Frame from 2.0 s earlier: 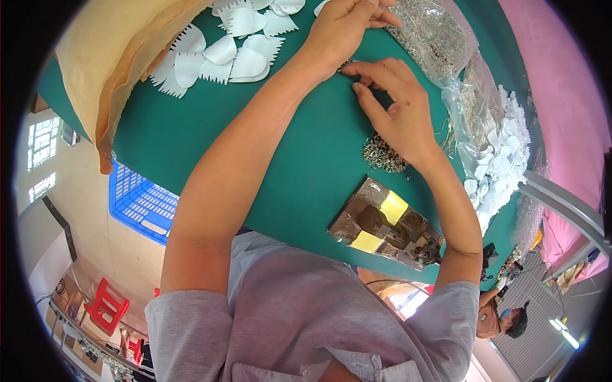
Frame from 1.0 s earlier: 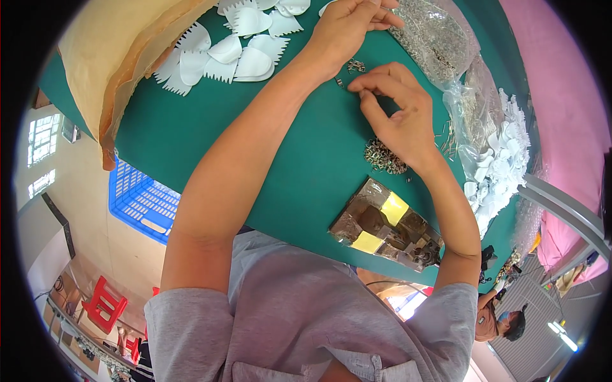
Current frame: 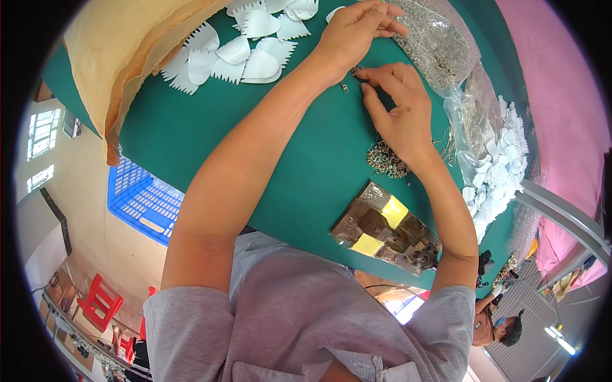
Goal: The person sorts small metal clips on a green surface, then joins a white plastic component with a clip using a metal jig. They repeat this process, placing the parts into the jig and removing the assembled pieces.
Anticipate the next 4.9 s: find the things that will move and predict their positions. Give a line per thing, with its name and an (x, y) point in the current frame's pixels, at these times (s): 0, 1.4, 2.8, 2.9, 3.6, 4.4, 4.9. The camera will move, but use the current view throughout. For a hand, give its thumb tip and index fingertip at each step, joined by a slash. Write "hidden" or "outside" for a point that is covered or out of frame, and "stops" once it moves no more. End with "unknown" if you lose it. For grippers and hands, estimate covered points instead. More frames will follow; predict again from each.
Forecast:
right hand: (369, 88)/(363, 79) (375, 126)/(363, 110) (359, 152)/(359, 143) (364, 161)/(363, 152) (361, 80)/(360, 67) (386, 115)/(383, 104) (392, 91)/(384, 82)

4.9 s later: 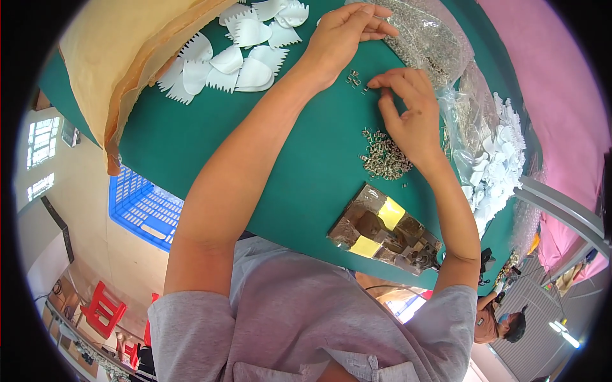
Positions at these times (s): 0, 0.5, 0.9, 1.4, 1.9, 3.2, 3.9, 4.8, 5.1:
small bunch of metal clips: hidden hidden hidden hidden hidden hidden hidden (430, 69) (390, 67)
right hand: (386, 93)/(377, 85) (358, 95)/(363, 86) (381, 107)/(383, 103) (361, 83)/(352, 68) (383, 91)/(379, 81) (429, 114)/(428, 98) (417, 71)/(416, 66) (437, 70)/(430, 69) (395, 66)/(386, 61)

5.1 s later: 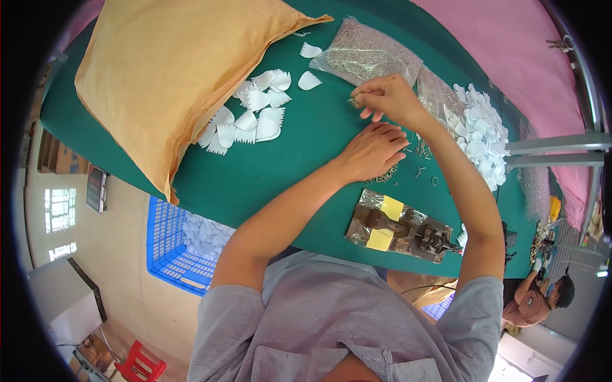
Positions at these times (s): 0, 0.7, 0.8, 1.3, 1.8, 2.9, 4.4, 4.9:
small bunch of metal clips: (355, 100) (323, 113) stops
left hand: (399, 154)/(405, 142) (397, 158)/(405, 134) (398, 160)/(407, 136) (395, 161)/(396, 156) (323, 77)/(334, 81) (315, 69)/(330, 76) unknown
right hand: (359, 99)/(353, 97) (342, 123)/(339, 117) (342, 124)/(340, 118) (350, 117)/(350, 117) (334, 134)/(332, 128) (337, 126)/(337, 117) (331, 124)/(331, 118) (352, 138)/(349, 132)

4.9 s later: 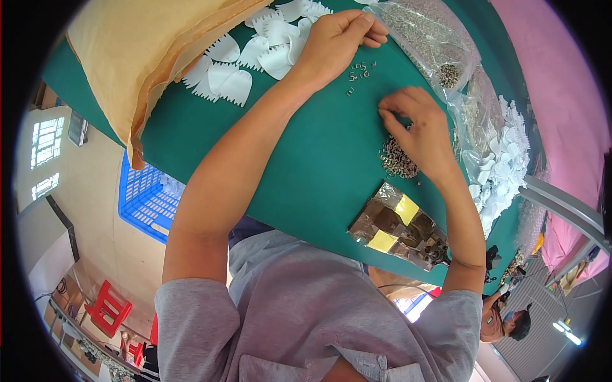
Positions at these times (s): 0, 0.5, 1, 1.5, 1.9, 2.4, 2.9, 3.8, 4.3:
right hand: (387, 115)/(386, 107) (372, 98)/(369, 88) (356, 98)/(353, 91) (400, 104)/(400, 97) (379, 73)/(371, 57) (379, 77)/(374, 67) (380, 74)/(379, 67) (370, 84)/(369, 70) (365, 80)/(368, 72)

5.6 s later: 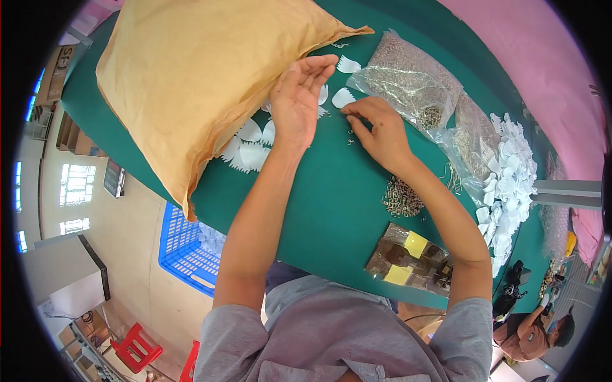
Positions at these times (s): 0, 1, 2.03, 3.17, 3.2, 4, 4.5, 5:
left hand: (291, 62)/(322, 58) (357, 115)/(366, 104) (339, 132)/(344, 127) (398, 101)/(398, 96) (406, 99)/(405, 94) (416, 111)/(418, 106) (415, 106)/(421, 105) (425, 129)/(429, 119)
right hand: (352, 118)/(347, 112) (411, 156)/(409, 152) (492, 232)/(491, 224) (488, 262)/(488, 255) (488, 263)/(488, 256) (485, 268)/(487, 261) (487, 265)/(488, 259) (488, 261)/(490, 255)

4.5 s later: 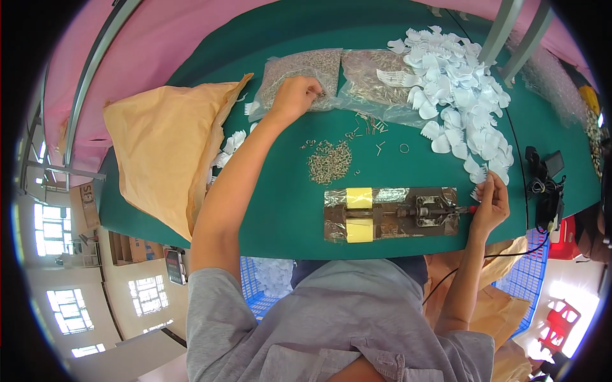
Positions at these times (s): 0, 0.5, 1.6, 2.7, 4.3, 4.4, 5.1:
white toothed plastic piece: (253, 127) (253, 127) (253, 127) (282, 159) (362, 218) stops
left hand: (313, 96)/(318, 91) (312, 109)/(311, 99) (335, 129)/(328, 127) (264, 162)/(269, 167) (359, 225)/(357, 208) (358, 225)/(357, 210) (358, 225)/(358, 214)
right hand: (489, 178)/(488, 171) (488, 172)/(487, 165) (483, 177)/(482, 169) (463, 195)/(466, 186) (391, 179)/(388, 172) (394, 170)/(391, 163) (396, 146)/(393, 141)

